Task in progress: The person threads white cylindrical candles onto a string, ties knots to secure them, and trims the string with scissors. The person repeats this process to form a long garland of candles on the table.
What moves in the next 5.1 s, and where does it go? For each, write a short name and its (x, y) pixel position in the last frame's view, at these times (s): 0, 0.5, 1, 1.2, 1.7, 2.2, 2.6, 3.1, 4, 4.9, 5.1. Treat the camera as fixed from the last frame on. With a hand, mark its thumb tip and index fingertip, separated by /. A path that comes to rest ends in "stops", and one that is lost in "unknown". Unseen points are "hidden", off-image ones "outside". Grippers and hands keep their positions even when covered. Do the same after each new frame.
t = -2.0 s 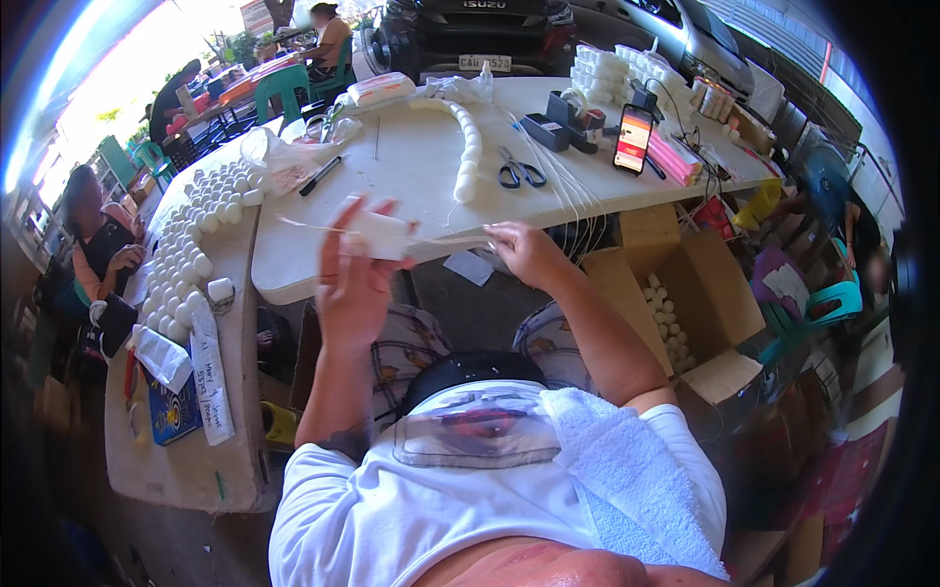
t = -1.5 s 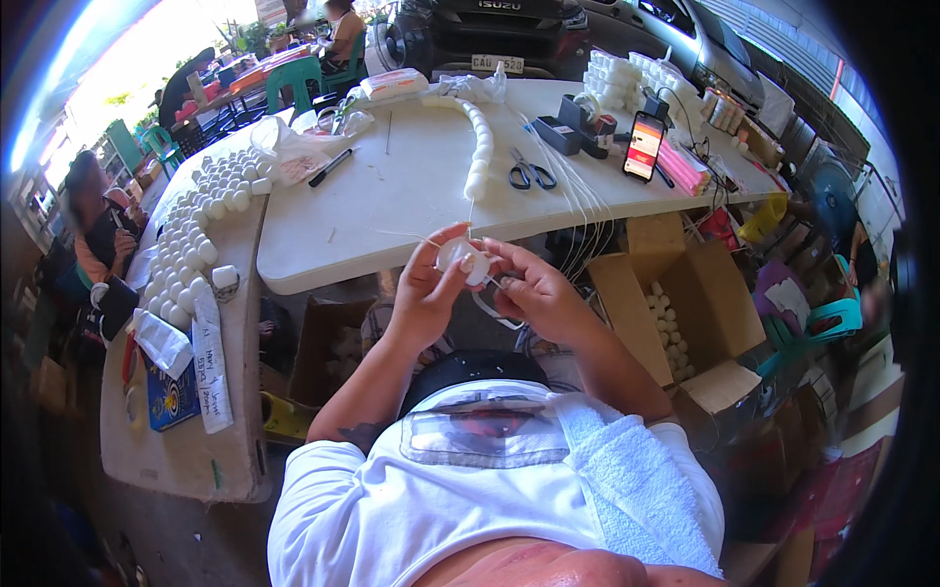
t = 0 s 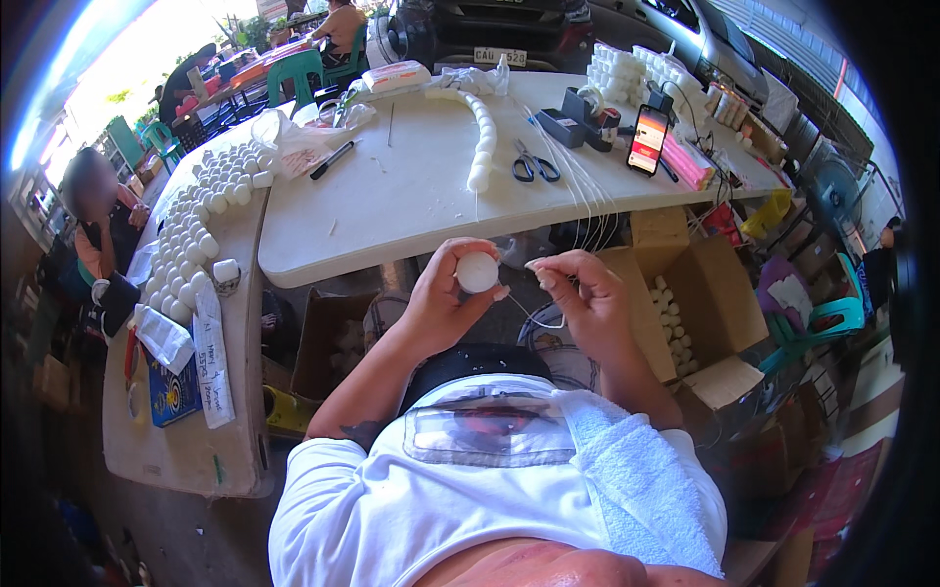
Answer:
white cylindrical candle: (476, 271) (476, 272) (473, 272) (480, 276) (479, 267) (494, 270) (492, 269) (506, 285) (510, 285) (495, 303) (503, 311)
white garland string: (532, 313) (517, 303) (519, 329) (524, 320) (517, 330) (517, 321) (499, 314) (481, 231) stops
left hand: (503, 296)/(490, 249) (492, 293)/(502, 245) (494, 304)/(481, 246) (497, 307)/(491, 256) (491, 298)/(479, 238) (503, 299)/(491, 235) (505, 294)/(499, 240) (513, 307)/(518, 257) (519, 308)/(521, 258) (516, 308)/(511, 269) (513, 298)/(514, 270)
right hand: (542, 278)/(540, 269) (525, 293)/(527, 278) (531, 291)/(529, 271) (529, 288)/(530, 281) (524, 289)/(523, 273) (518, 292)/(512, 272) (538, 278)/(538, 244) (518, 286)/(524, 281) (526, 285)/(535, 281) (527, 292)/(531, 285) (529, 292)/(536, 287)

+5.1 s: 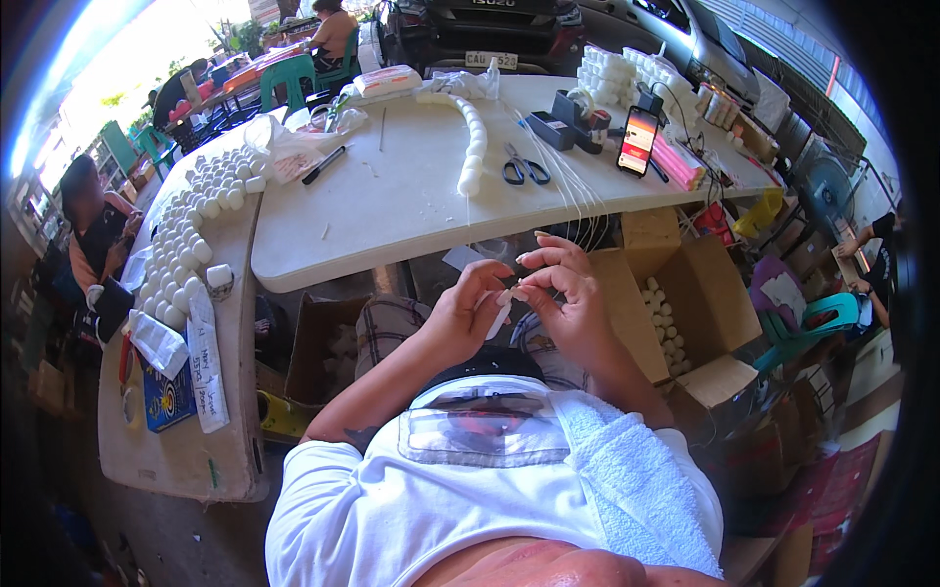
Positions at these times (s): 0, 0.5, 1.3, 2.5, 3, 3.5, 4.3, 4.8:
white cylindrical candle: (493, 313) (499, 317) (499, 314) (499, 305) (498, 303) (500, 296) (503, 286) (491, 288)
white garland string: (468, 227) (470, 235) (505, 248) (474, 232) (473, 230) (472, 229) (483, 224) (500, 237)
left hand: (504, 299)/(504, 272) (506, 301)/(506, 292) (505, 294)/(501, 280) (508, 277)/(512, 272) (509, 278)/(507, 275) (514, 277)/(504, 273) (523, 290)/(498, 279) (510, 289)/(496, 280)
right hand: (519, 294)/(526, 289) (517, 302)/(522, 295) (518, 291)/(519, 285) (513, 300)/(510, 288) (521, 295)/(514, 286) (521, 295)/(521, 283) (535, 306)/(526, 297) (523, 309)/(518, 297)

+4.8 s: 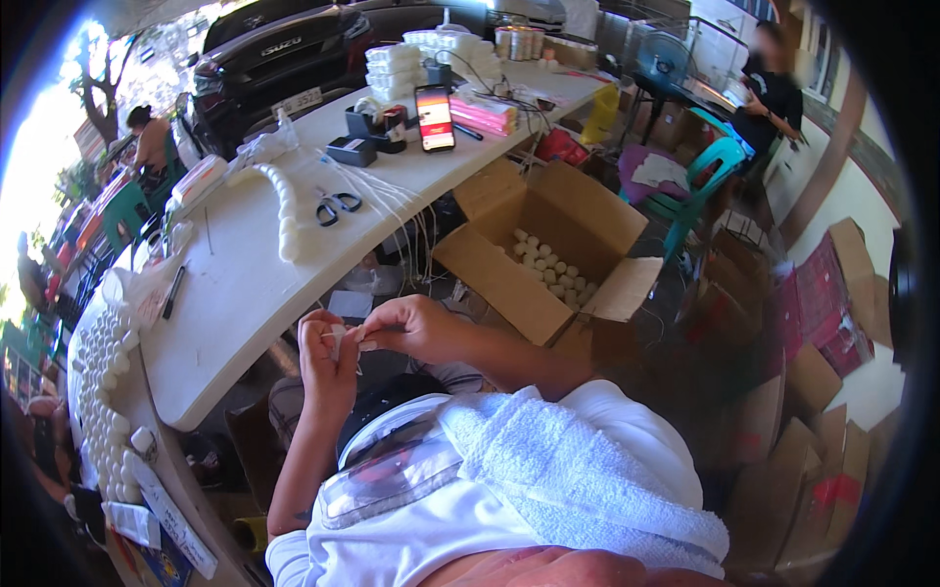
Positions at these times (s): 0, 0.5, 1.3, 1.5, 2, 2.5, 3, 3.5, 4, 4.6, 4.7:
white cylindrical candle: (335, 342) (342, 339) hidden hidden hidden (311, 350) (241, 356) (273, 352) (299, 346) (301, 329) (304, 327)
blue-handled scissors: (333, 204) (333, 204) (333, 204) (333, 204) (333, 204) (333, 204) (333, 204) (339, 219) (351, 232) (391, 284) (316, 341)
white garland string: (316, 293) (329, 307) (351, 330) (347, 329) (350, 334) (310, 308) (306, 391) (312, 382) (287, 302) (283, 293) (284, 292)
left hand: (352, 332)/(335, 332) (359, 330)/(343, 323) (343, 325)/(337, 324) (328, 323)/(330, 328) (338, 330)/(337, 333) (330, 352)/(289, 317) (257, 355)/(248, 334) (297, 355)/(276, 335) (328, 338)/(303, 327) (318, 323)/(296, 320) (320, 326)/(299, 320)
right hand: (366, 347)/(359, 338) (374, 346)/(364, 336) (368, 336)/(362, 329) (368, 332)/(365, 325) (358, 341)/(356, 331) (329, 369)/(318, 350) (319, 291)/(297, 278) (341, 237)/(350, 234) (353, 257)/(354, 241) (322, 340)/(311, 279) (317, 346)/(300, 291)

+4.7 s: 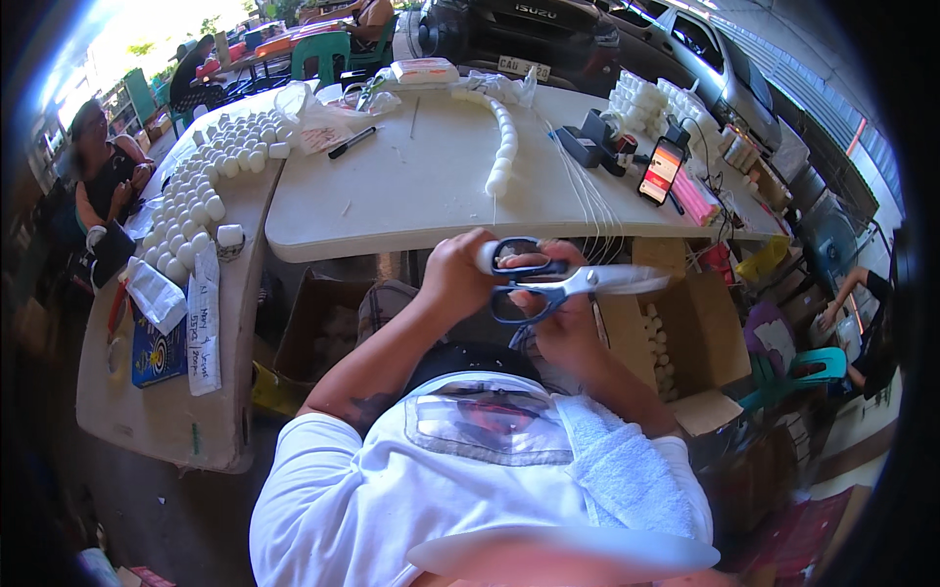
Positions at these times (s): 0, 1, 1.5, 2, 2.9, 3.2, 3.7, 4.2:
white cylindrical candle: (489, 257) (387, 293) (412, 284) (438, 287) hidden hidden hidden hidden
blue-handled scissors: (566, 283) (571, 286) (485, 316) (524, 283) (573, 215) (559, 190) stops
white garland string: (493, 217) (460, 305) (440, 238) (498, 214) (478, 291) (473, 306) (507, 271) (457, 307)
left hand: (504, 267)/(488, 249) (379, 274)/(410, 269) (409, 255)/(453, 221) (450, 268)/(461, 230) (472, 353)/(493, 331) (442, 374)/(468, 372) (427, 332)/(433, 304) (411, 306)/(403, 301)
right hand: (546, 286)/(567, 234) (565, 289)/(556, 280) (496, 336)/(463, 318) (498, 306)/(492, 284) (574, 218)/(600, 205) (499, 245)/(479, 209) (465, 336)/(463, 331) (462, 248)/(448, 237)

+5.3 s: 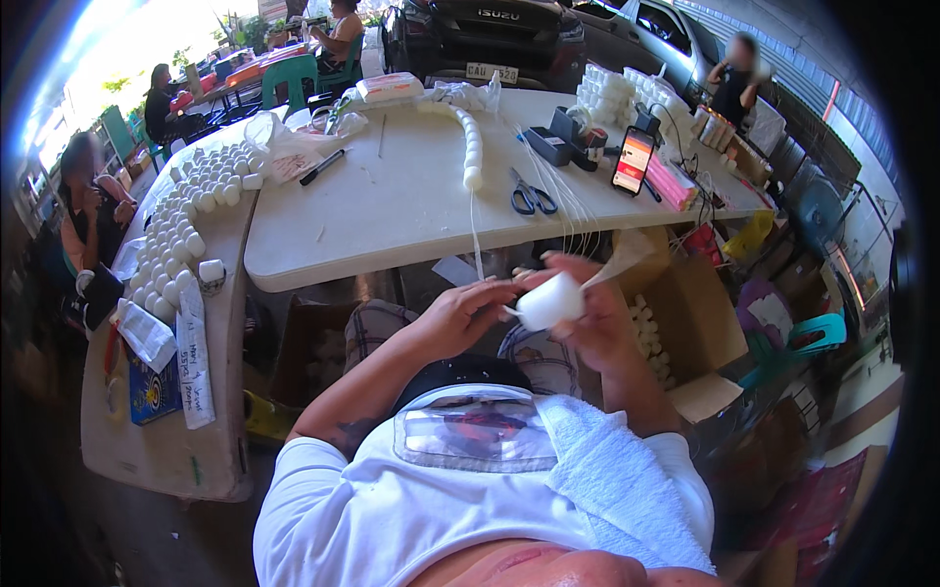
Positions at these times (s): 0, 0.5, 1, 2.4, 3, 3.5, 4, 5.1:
white cylindrical candle: (549, 302) (500, 288) (426, 261) (429, 276) (425, 283) (434, 292) (437, 293) (463, 287)
white garland string: (477, 257) (486, 229) (484, 260) (490, 248) (494, 256) (492, 265) (490, 266) (479, 232)
left hand: (500, 326)/(513, 275) (482, 319)/(489, 268) (414, 265)/(431, 241) (438, 295)/(436, 255) (454, 290)/(459, 283) (456, 320)/(443, 266) (460, 319)/(448, 270) (473, 317)/(444, 236)
right hand: (554, 326)/(556, 257) (505, 289)/(496, 246) (486, 312)/(484, 272) (493, 288)/(494, 275) (497, 293)/(502, 286) (508, 303)/(515, 300) (502, 306)/(511, 300) (484, 301)/(482, 269)

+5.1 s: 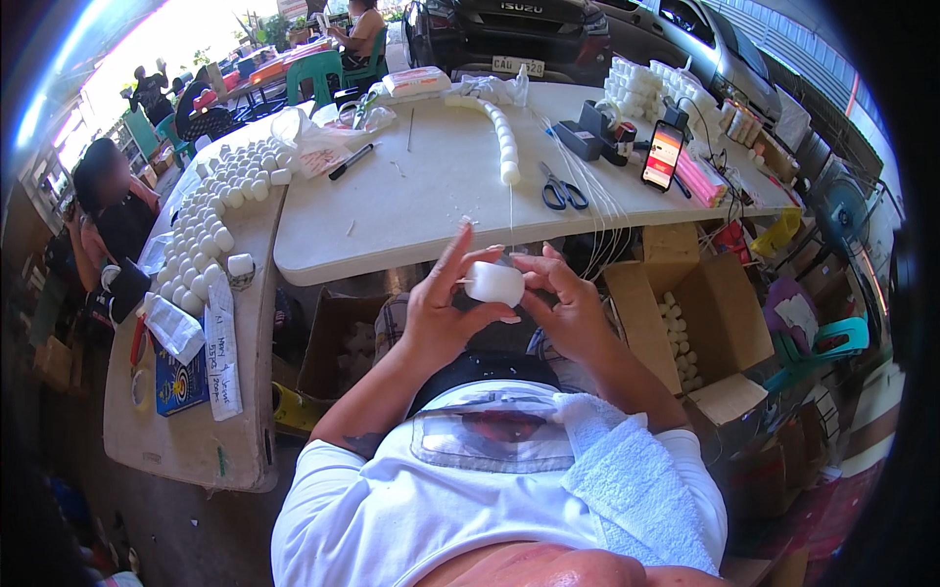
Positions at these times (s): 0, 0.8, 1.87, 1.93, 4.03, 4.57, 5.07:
white cylindrical candle: (495, 283) (502, 307) (505, 319) (504, 320) (504, 335) (505, 333) (506, 326)
white garland string: (511, 227) (515, 227) (513, 245) (513, 246) (517, 260) (512, 254) (513, 251)
left hand: (505, 314)/(477, 232) (518, 324)/(512, 283) (501, 312)/(512, 305) (498, 307)/(508, 300) (508, 295)/(516, 300) (511, 288)/(521, 297) (508, 278)/(515, 293)
right hand: (516, 297)/(515, 265) (524, 292)/(521, 282) (521, 318)/(517, 300) (517, 315)/(517, 300) (538, 318)/(524, 315) (525, 309)/(527, 301) (524, 301)/(523, 297)

